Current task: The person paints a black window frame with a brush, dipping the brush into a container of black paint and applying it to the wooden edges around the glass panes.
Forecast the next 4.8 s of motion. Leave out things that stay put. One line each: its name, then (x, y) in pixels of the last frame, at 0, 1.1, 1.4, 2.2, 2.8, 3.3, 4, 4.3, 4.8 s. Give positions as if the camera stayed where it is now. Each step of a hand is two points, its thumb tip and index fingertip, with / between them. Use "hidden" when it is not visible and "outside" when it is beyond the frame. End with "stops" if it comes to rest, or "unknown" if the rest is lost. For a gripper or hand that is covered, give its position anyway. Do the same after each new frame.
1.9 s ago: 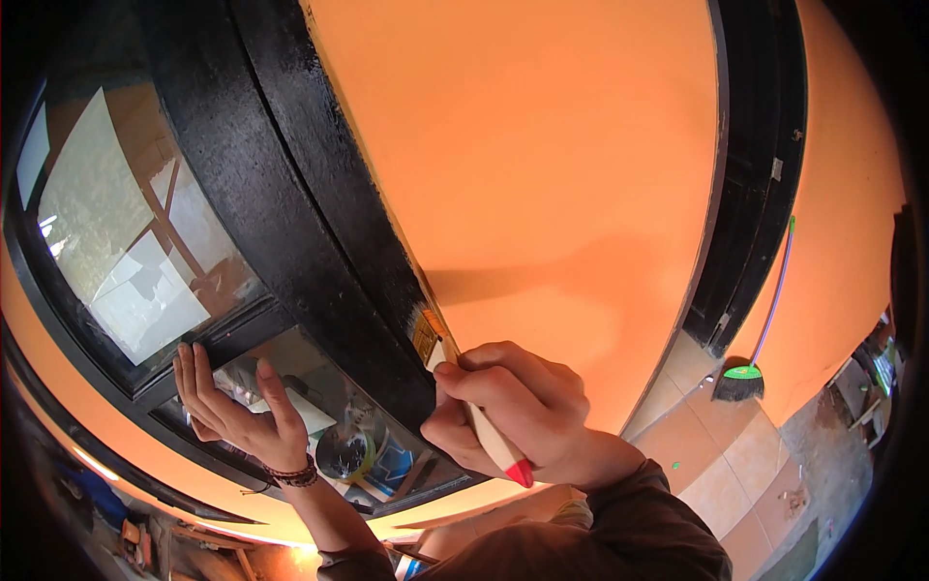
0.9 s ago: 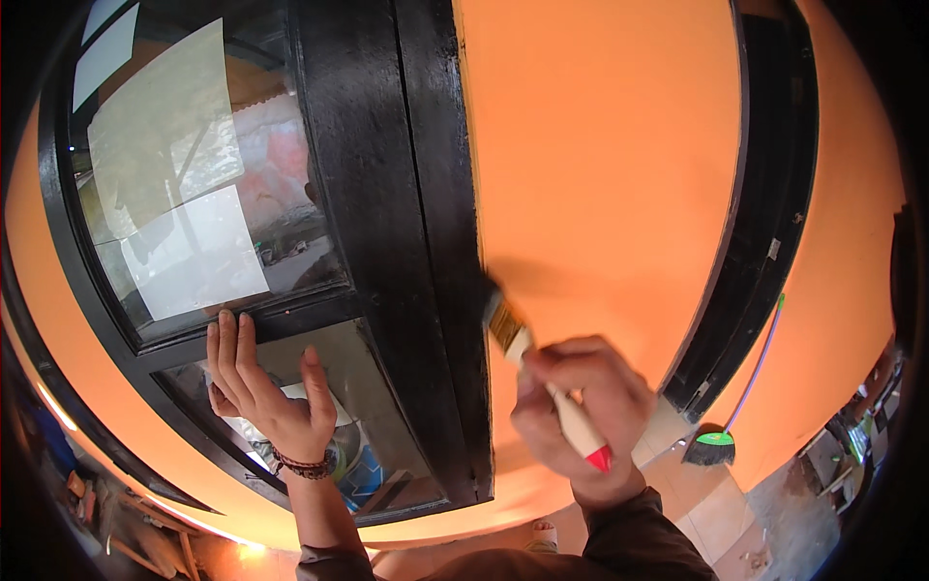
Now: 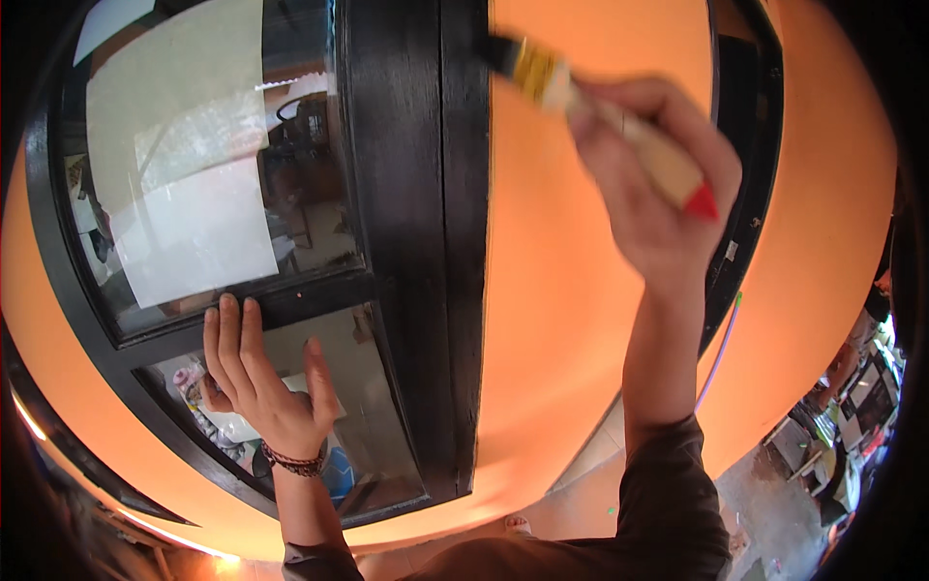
paintbrush with red-tipped wooden handle: (578, 105) (502, 423) (551, 495) (571, 502) (569, 483) (572, 471) (565, 477) (566, 475) (561, 486)
left hand: (303, 339)/(245, 297) (296, 322)/(257, 279) (294, 326)/(253, 283) (432, 412)/(417, 393) (428, 396)/(423, 384) (421, 418)/(415, 419) (438, 420)/(429, 415) (408, 315)/(374, 285) (426, 541)/(437, 546)
right hand: (574, 144)/(583, 125) (513, 429)/(506, 423) (559, 489)/(551, 485) (581, 495)/(572, 490) (577, 479)/(571, 472) (580, 465)/(572, 459) (568, 469)/(559, 468) (570, 467)/(562, 466) (567, 475)/(558, 475)

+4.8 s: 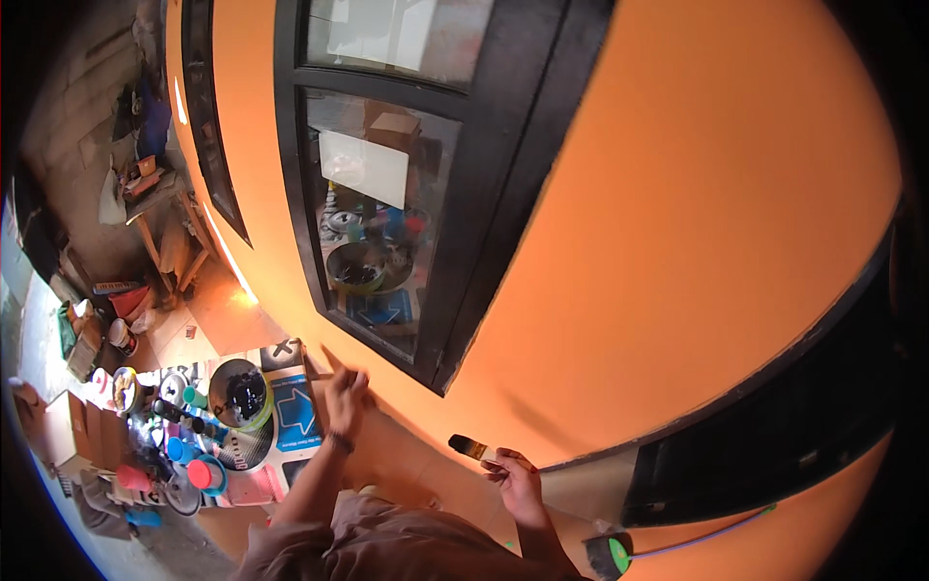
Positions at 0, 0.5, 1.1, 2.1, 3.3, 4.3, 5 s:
paintbrush with red-tipped wooden handle: (489, 456) (357, 430) (258, 378) (269, 383) (494, 493) (397, 436) (479, 467)
left hand: (362, 365)/(364, 377) (304, 444)/(312, 468) (275, 445)/(253, 443) (286, 453)/(269, 453) (337, 464)/(335, 469) (304, 427)/(305, 423) (332, 442)/(327, 448)
right hand: (503, 454)/(499, 447) (361, 429)/(359, 424) (260, 382)/(254, 379) (272, 380)/(271, 379) (508, 496)/(506, 488) (416, 436)/(408, 431) (495, 475)/(492, 465)

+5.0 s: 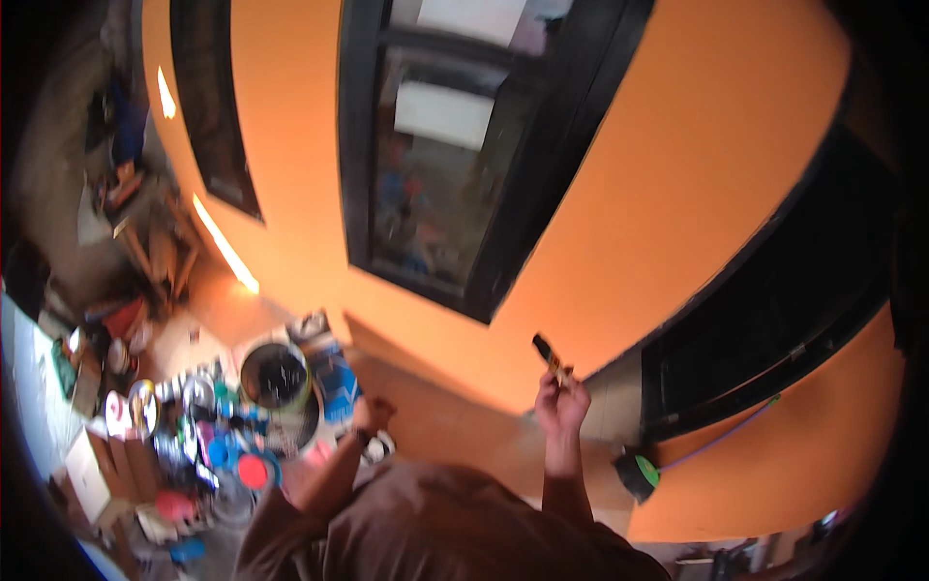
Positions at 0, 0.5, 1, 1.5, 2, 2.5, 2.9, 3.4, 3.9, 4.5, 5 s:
paintbrush with red-tipped wooden handle: (559, 369) (552, 360) (541, 347) (574, 350) (561, 382) (569, 392) (556, 333) (547, 284) (545, 271) (537, 276) (548, 336)
left hand: (396, 400)/(391, 409) (385, 418)/(389, 434) (356, 419)/(355, 429) (301, 428)/(305, 452) (374, 482)/(387, 492) (454, 530)/(452, 522) (396, 444)/(377, 427) (384, 459)/(363, 418) (386, 460)/(369, 417) (386, 460)/(370, 418) (393, 418)/(380, 408)
right hand: (573, 373)/(570, 364) (567, 363)/(560, 352) (554, 350)/(550, 341) (589, 357)/(584, 345) (574, 384)/(568, 374) (585, 392)/(581, 385) (556, 343)/(559, 335) (538, 293)/(543, 288) (538, 280)/(543, 274) (530, 290)/(532, 283) (545, 346)/(551, 339)

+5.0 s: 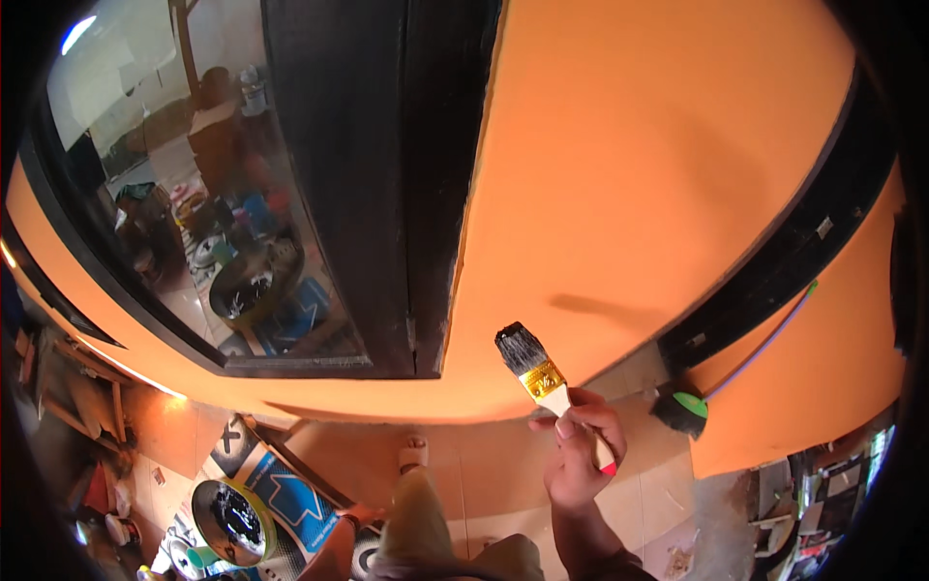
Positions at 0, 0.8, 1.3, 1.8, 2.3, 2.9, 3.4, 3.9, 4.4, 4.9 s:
paintbrush with red-tipped wooden handle: (559, 404) (492, 381) (477, 306) (478, 316) (478, 337) (507, 295) (499, 289) (475, 318) (462, 346) (464, 347)
left hand: (380, 499)/(361, 488) (288, 101)/(263, 10) unknown
right hand: (560, 427)/(566, 408) (482, 393)/(494, 393) (464, 332)/(468, 329) (477, 338)/(476, 332) (480, 353)/(475, 344) (506, 326)/(500, 315) (499, 322)/(496, 310) (473, 347)/(468, 339) (460, 365)/(459, 356) (456, 365)/(454, 357)

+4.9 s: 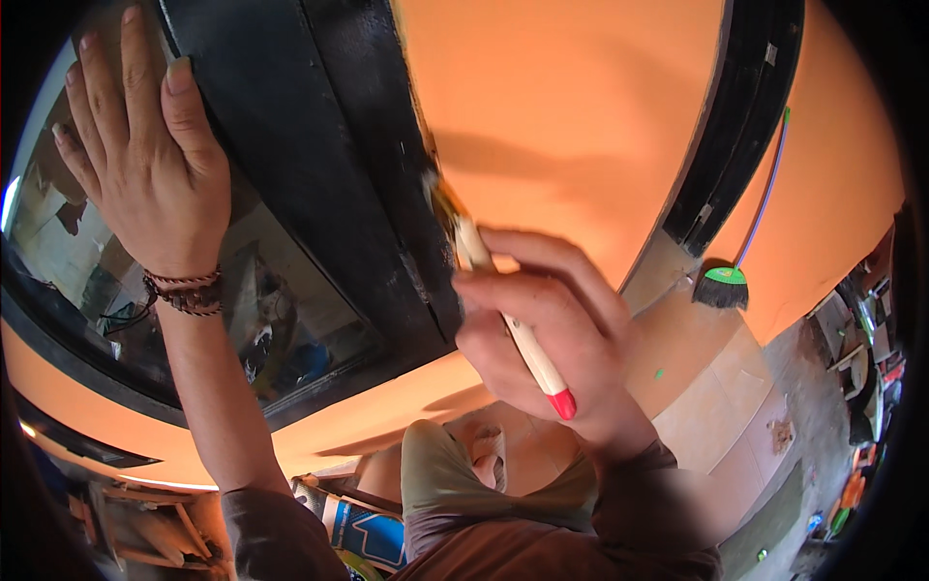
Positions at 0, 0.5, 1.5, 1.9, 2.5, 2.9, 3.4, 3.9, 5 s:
paintbrush with red-tipped wooden handle: (475, 254) (442, 247) (442, 230) (460, 251) (456, 250) (460, 229) (435, 210) (434, 201) (444, 213)
right hand: (476, 287)/(466, 267) (453, 287)/(444, 271) (473, 284)/(454, 260) (450, 294)/(446, 270) (449, 264)/(489, 266) (438, 271)/(463, 233) (423, 251)/(438, 216) (418, 242)/(443, 209) (435, 240)/(467, 210)

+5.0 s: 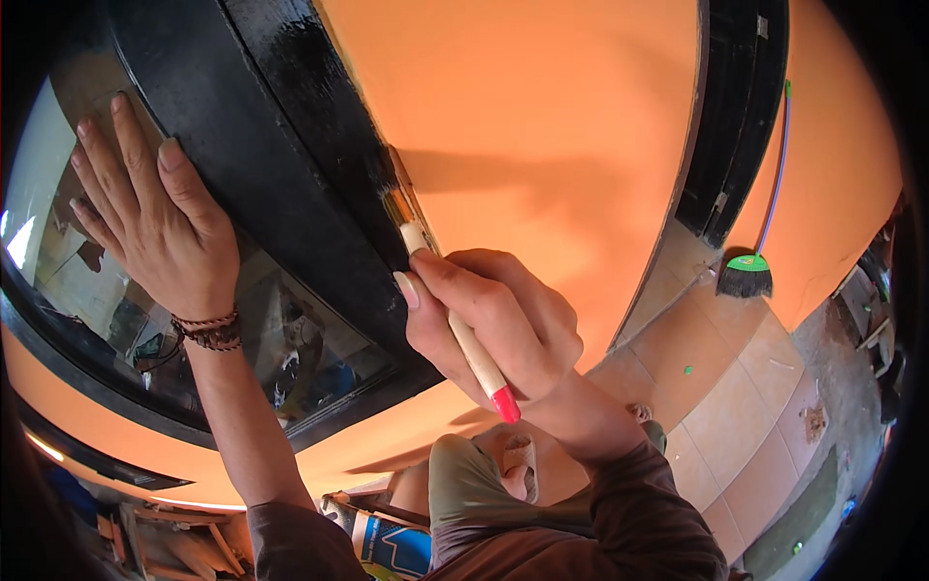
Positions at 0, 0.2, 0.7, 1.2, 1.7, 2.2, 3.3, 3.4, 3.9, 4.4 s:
paintbrush with red-tipped wooden handle: (418, 247) (422, 257) (424, 254) (425, 245) (421, 254) (406, 275) (435, 256) (441, 273) (443, 268) (433, 265)
right hand: (416, 271)/(434, 244) (410, 285)/(426, 257) (417, 288)/(432, 258) (415, 284)/(437, 254) (416, 290)/(432, 262) (410, 303)/(419, 279) (430, 287)/(451, 264) (436, 296)/(452, 273) (437, 295)/(454, 272) (427, 293)/(447, 276)

